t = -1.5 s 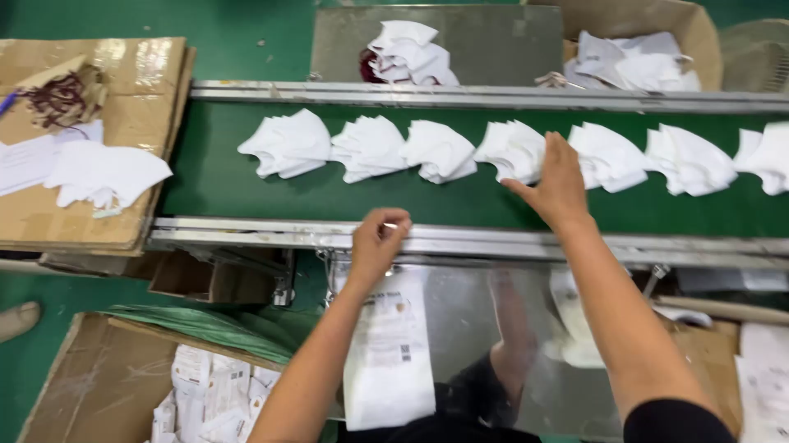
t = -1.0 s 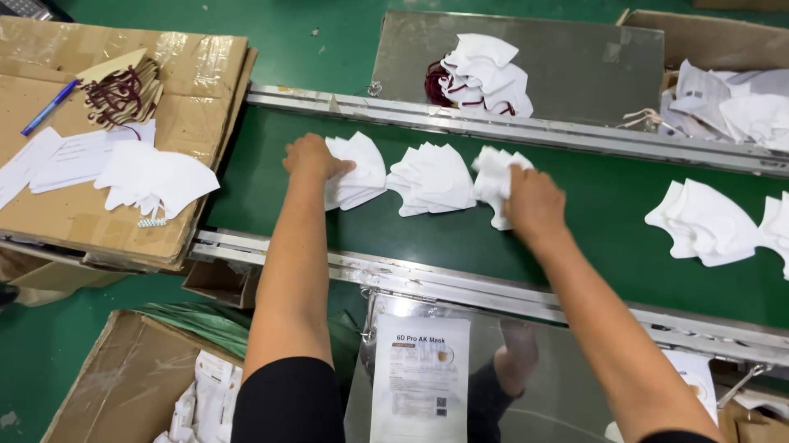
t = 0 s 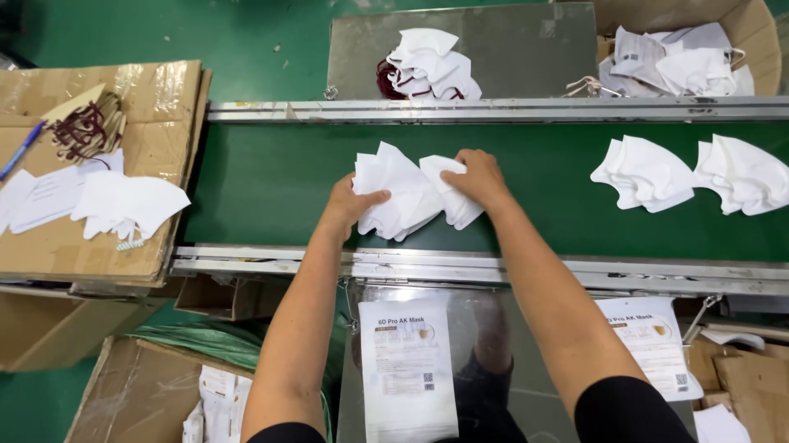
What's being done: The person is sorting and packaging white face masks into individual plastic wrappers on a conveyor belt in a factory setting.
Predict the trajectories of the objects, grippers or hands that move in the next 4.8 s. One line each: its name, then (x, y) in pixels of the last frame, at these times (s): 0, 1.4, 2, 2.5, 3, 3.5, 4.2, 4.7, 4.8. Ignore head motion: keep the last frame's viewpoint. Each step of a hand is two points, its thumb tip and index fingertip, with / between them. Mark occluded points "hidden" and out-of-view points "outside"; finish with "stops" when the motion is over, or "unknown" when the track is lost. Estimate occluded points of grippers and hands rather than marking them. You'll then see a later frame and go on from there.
stack of white face masks: (401, 192) (456, 221) (451, 207) (454, 213) (447, 236) (486, 347) (516, 402) (519, 359) (534, 347)
printed white mask pouch: (408, 367) (408, 367) (408, 367) (408, 367) (408, 367) (408, 367) (408, 367) (419, 373) (425, 373)
left hand: (387, 195)/(375, 179) (459, 249)/(436, 166) (425, 149)/(419, 145) (433, 188)/(429, 149) (451, 244)/(428, 182) (388, 303)/(381, 289) (502, 396)/(510, 361) (413, 328)/(411, 322) (418, 329)/(414, 326)
right hand: (445, 175)/(460, 165) (443, 236)/(445, 160) (443, 214)/(447, 174) (447, 207)/(457, 173) (443, 215)/(451, 191) (480, 304)/(498, 295) (498, 420)/(512, 368) (533, 351)/(525, 321) (547, 339)/(541, 311)

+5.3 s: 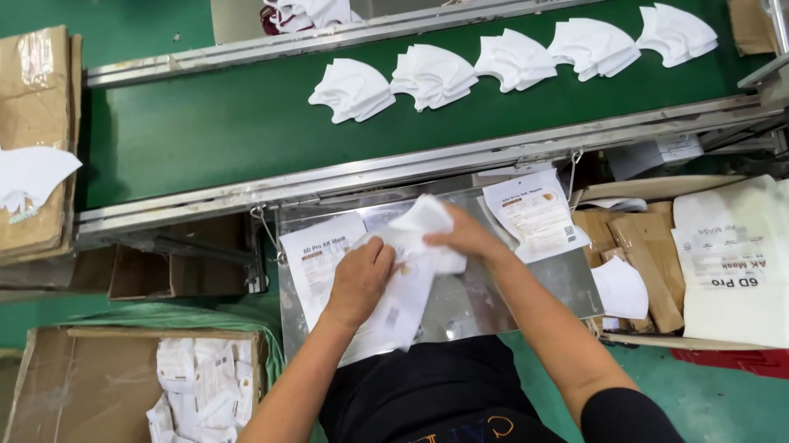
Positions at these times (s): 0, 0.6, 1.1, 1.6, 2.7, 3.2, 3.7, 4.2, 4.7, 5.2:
stack of white face masks: (432, 231) (436, 226) (392, 212) (386, 211) (409, 256) hidden hidden hidden hidden hidden
stack of white face masks: (434, 76) (434, 76) (434, 76) (434, 76) (434, 76) (434, 76) (434, 76) (259, 107) (258, 111) (350, 110)
printed white mask pouch: (397, 289) (384, 277) (378, 264) (377, 264) (406, 270) (374, 277) (444, 225) stops
left hand: (402, 269)/(392, 258) (400, 263)/(402, 252) (399, 255)/(400, 248) (391, 240)/(351, 195) (400, 242)/(398, 235) (368, 241)/(364, 240) (420, 204)/(399, 192) (177, 87)/(140, 79) (204, 135)/(168, 145) (339, 118)/(320, 69)
right hand: (424, 246)/(420, 213) (444, 231)/(418, 200) (400, 231)/(383, 193) (415, 232)/(391, 191) (422, 259)/(411, 253) (379, 259)/(376, 240) (428, 124)/(447, 90) (313, 108)/(324, 65) (268, 113)/(255, 86) (348, 109)/(364, 28)

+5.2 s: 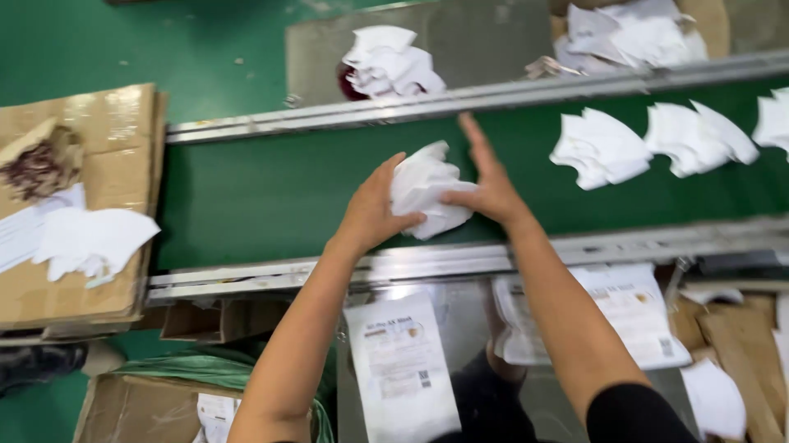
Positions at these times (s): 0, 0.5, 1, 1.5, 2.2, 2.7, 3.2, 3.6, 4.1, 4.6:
stack of white face masks: (429, 192) (479, 209) (465, 205) (409, 203) (386, 244) (384, 233) (383, 219) (405, 299) outside outside
printed white mask pouch: (401, 367) (401, 367) (401, 367) (401, 367) (401, 367) (401, 367) (401, 367) (401, 367) (433, 373) (460, 413)
left hand: (422, 209)/(408, 158) (449, 243)/(443, 178) (434, 233)/(417, 183) (333, 209)/(306, 186) (416, 238)/(401, 202) (415, 236)/(402, 182) (405, 210)/(397, 164) (347, 256)/(341, 264) (443, 364)/(443, 352) (448, 379)/(454, 372)
right hand: (435, 204)/(461, 121) (446, 236)/(449, 166) (419, 226)/(427, 177) (408, 158)/(414, 140) (395, 182)/(393, 144) (409, 233)/(414, 169) (393, 219)/(402, 169) (449, 230)/(438, 208) (479, 320)/(478, 285) (485, 364)/(475, 320)

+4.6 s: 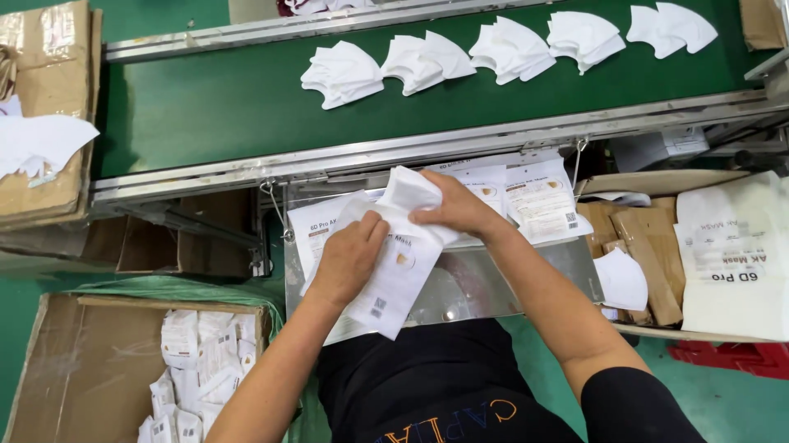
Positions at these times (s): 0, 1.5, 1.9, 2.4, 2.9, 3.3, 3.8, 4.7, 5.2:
stack of white face masks: (413, 199) (380, 186) (398, 208) hidden hidden hidden hidden hidden hidden
stack of white face masks: (343, 74) (343, 74) (343, 74) (343, 74) (343, 74) (343, 74) (343, 74) (281, 82) (303, 59)
printed white mask pouch: (392, 273) (385, 227) (395, 235) (409, 225) (385, 243) (405, 245) (533, 195) stops
left hand: (378, 239)/(382, 231) (384, 219)/(335, 164) (393, 236)/(371, 209) (401, 225)/(389, 205) (367, 219)/(362, 214) (387, 210)/(385, 206) (354, 102)/(351, 95) (234, 118)/(210, 119) (330, 105)/(298, 57)
right hand: (410, 224)/(403, 193) (413, 214)/(388, 183) (431, 221)/(418, 207) (426, 218)/(408, 200) (376, 225)/(391, 214) (441, 249)/(443, 247) (506, 73)/(530, 27) (299, 96)/(295, 73) (336, 78)/(355, 10)

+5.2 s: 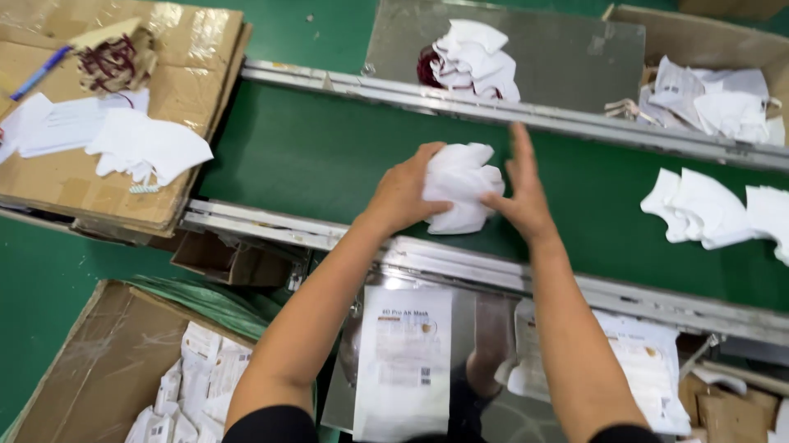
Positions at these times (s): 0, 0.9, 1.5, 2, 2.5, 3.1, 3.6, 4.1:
stack of white face masks: (461, 187) (548, 206) (530, 220) (483, 223) (510, 280) (526, 272) outside (523, 337)
printed white mask pouch: (404, 363) (404, 363) (404, 363) (404, 363) (406, 359) (470, 394) (456, 397) (506, 424)
left hand: (450, 204)/(436, 145) (413, 183)/(390, 158) (513, 251)/(534, 180) (470, 238)/(476, 195) (408, 314)/(404, 314) (493, 353)/(492, 331) (462, 365)/(451, 362) (522, 402)/(528, 396)
right hand: (478, 198)/(518, 124) (523, 175)/(536, 164) (501, 251)/(530, 190) (472, 236)/(478, 202) (526, 279)/(527, 254) (521, 262)/(514, 242) (562, 435)/(570, 411) (516, 342)/(515, 303)

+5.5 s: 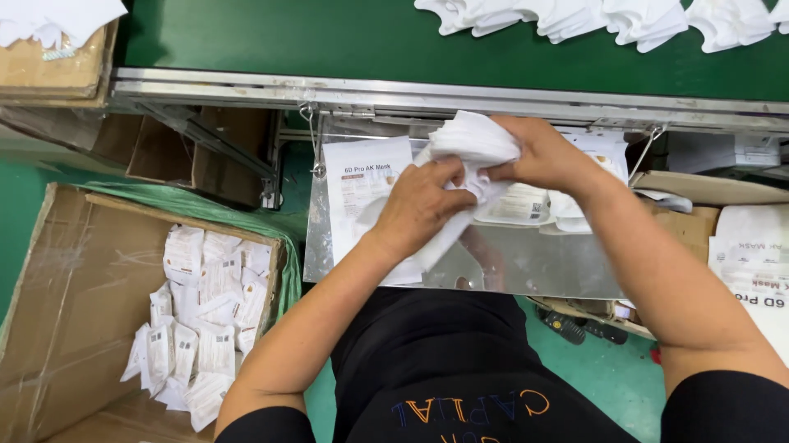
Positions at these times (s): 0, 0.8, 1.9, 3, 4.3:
stack of white face masks: (475, 141) (482, 150) (478, 202) hidden hidden
printed white mask pouch: (446, 219) (451, 217) (455, 232) (441, 212) (540, 172)
left hand: (464, 207)/(471, 206) (476, 199)/(449, 130) (479, 220)/(466, 184) (442, 188)/(437, 184) (510, 165)/(506, 144)
right hand: (483, 178)/(470, 140) (490, 190)/(477, 149) (492, 229)/(478, 212) (448, 199)/(444, 180) (616, 42)/(650, 5)

